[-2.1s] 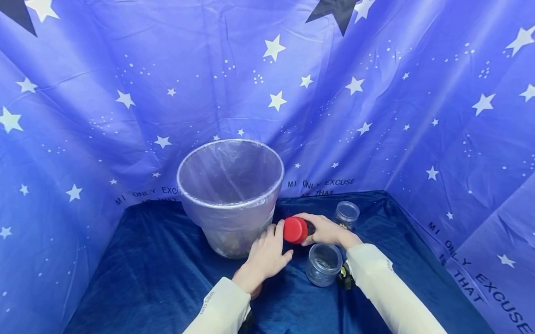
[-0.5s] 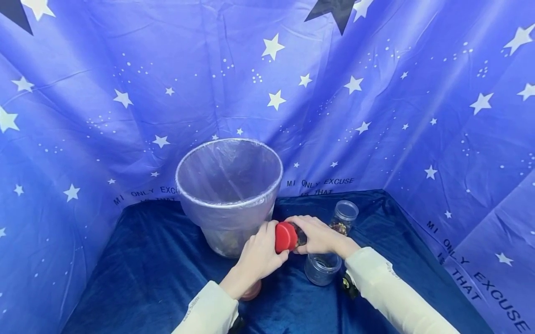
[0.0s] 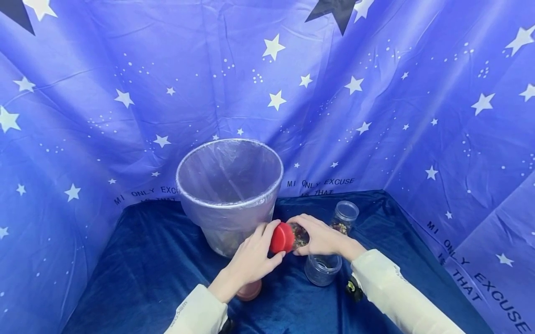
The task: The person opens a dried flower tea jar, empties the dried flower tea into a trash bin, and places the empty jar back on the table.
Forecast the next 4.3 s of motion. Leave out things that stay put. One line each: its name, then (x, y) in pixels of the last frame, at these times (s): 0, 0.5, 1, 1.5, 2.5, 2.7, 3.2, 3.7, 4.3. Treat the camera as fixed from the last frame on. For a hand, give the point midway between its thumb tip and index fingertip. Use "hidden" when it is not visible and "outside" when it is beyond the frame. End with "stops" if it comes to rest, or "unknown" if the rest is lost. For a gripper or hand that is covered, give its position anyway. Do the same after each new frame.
clear plastic jar of dried flower tea: (295, 237) (294, 241) (295, 250) (288, 262) (288, 253) (291, 254) (300, 251) (300, 255) (295, 254)
red screw lid: (282, 238) (278, 239) (277, 246) (270, 257) (270, 248) (270, 248) (278, 249) (279, 253) (275, 250)
left hand: (288, 237) (285, 237) (290, 248) (284, 257) (279, 239) (283, 238) (289, 256) (288, 259) (286, 252)
right hand: (297, 240) (296, 243) (298, 253) (290, 271) (292, 258) stops

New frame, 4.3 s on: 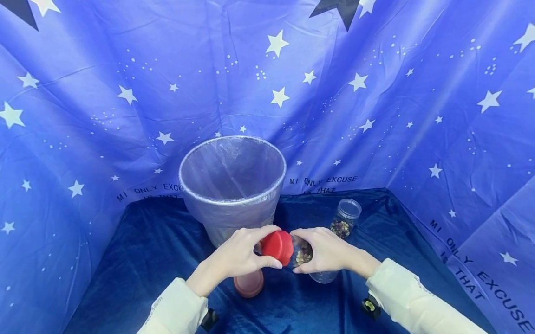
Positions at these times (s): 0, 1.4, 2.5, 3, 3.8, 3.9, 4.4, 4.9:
left hand: (289, 249) (283, 251) (287, 239) (284, 251) (287, 249) (287, 248) (283, 236) (290, 239)

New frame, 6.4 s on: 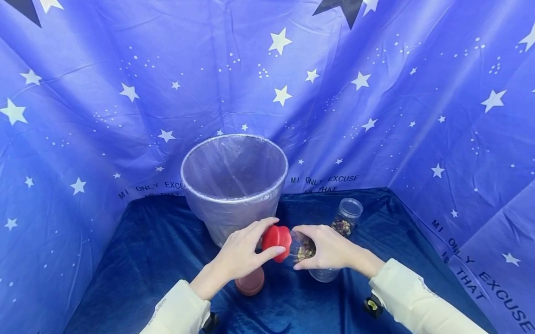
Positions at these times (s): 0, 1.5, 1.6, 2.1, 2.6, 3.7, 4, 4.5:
clear plastic jar of dried flower tea: (298, 246) (301, 245) (301, 245) (301, 244) (303, 242) (309, 229) stops
left hand: (287, 234) (289, 248) (290, 247) (289, 239) (287, 236) (282, 238) (281, 239) (281, 249)
right hand: (299, 250) (301, 248) (301, 249) (302, 248) (306, 247) (316, 233) stops

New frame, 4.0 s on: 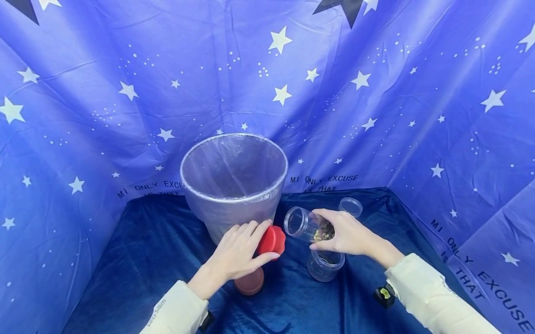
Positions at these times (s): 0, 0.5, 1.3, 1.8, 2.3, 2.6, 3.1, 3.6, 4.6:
red screw lid: (271, 242) (271, 251) (271, 252) (274, 259) (274, 259) (274, 260) (274, 259) (275, 260) (277, 264)
left hand: (281, 238) (280, 249) (281, 250) (283, 257) (282, 257) (282, 256) (284, 255) (288, 255) (292, 262)

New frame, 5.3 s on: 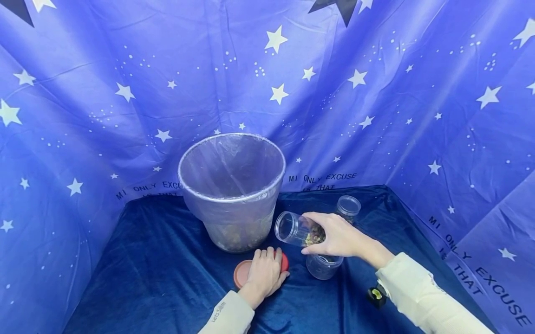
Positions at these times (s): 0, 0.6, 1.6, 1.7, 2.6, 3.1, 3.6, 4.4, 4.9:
clear plastic jar of dried flower tea: (300, 231) (303, 228) (311, 220) (312, 218) (316, 210) (318, 206) (320, 202) (318, 199) (317, 198)
left hand: (291, 262) (292, 264) (283, 246) (282, 245) (245, 242) (228, 229) (203, 210) (171, 173) (177, 162)
right hand: (309, 234) (311, 232) (318, 224) (319, 223) (323, 217) (324, 212) (326, 209) (325, 205) (325, 204)

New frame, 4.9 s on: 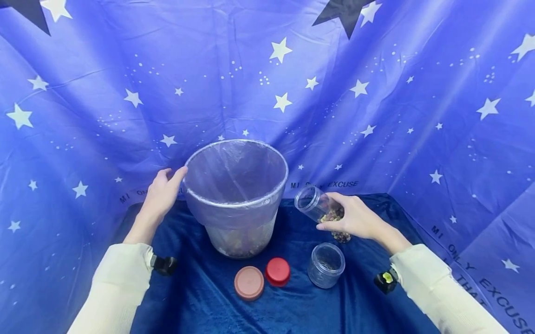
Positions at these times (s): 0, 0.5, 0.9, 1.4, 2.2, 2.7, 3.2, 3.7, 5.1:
clear plastic jar of dried flower tea: (319, 205) (316, 199) (315, 193) (315, 182) (311, 162) (306, 160) (299, 158) (295, 161) (286, 162)
left hand: (182, 166) (198, 168) (195, 173) (192, 176) stops
right hand: (327, 211) (323, 207) (322, 201) (321, 191) (321, 166) (314, 161) (307, 158) (305, 159) (298, 159)

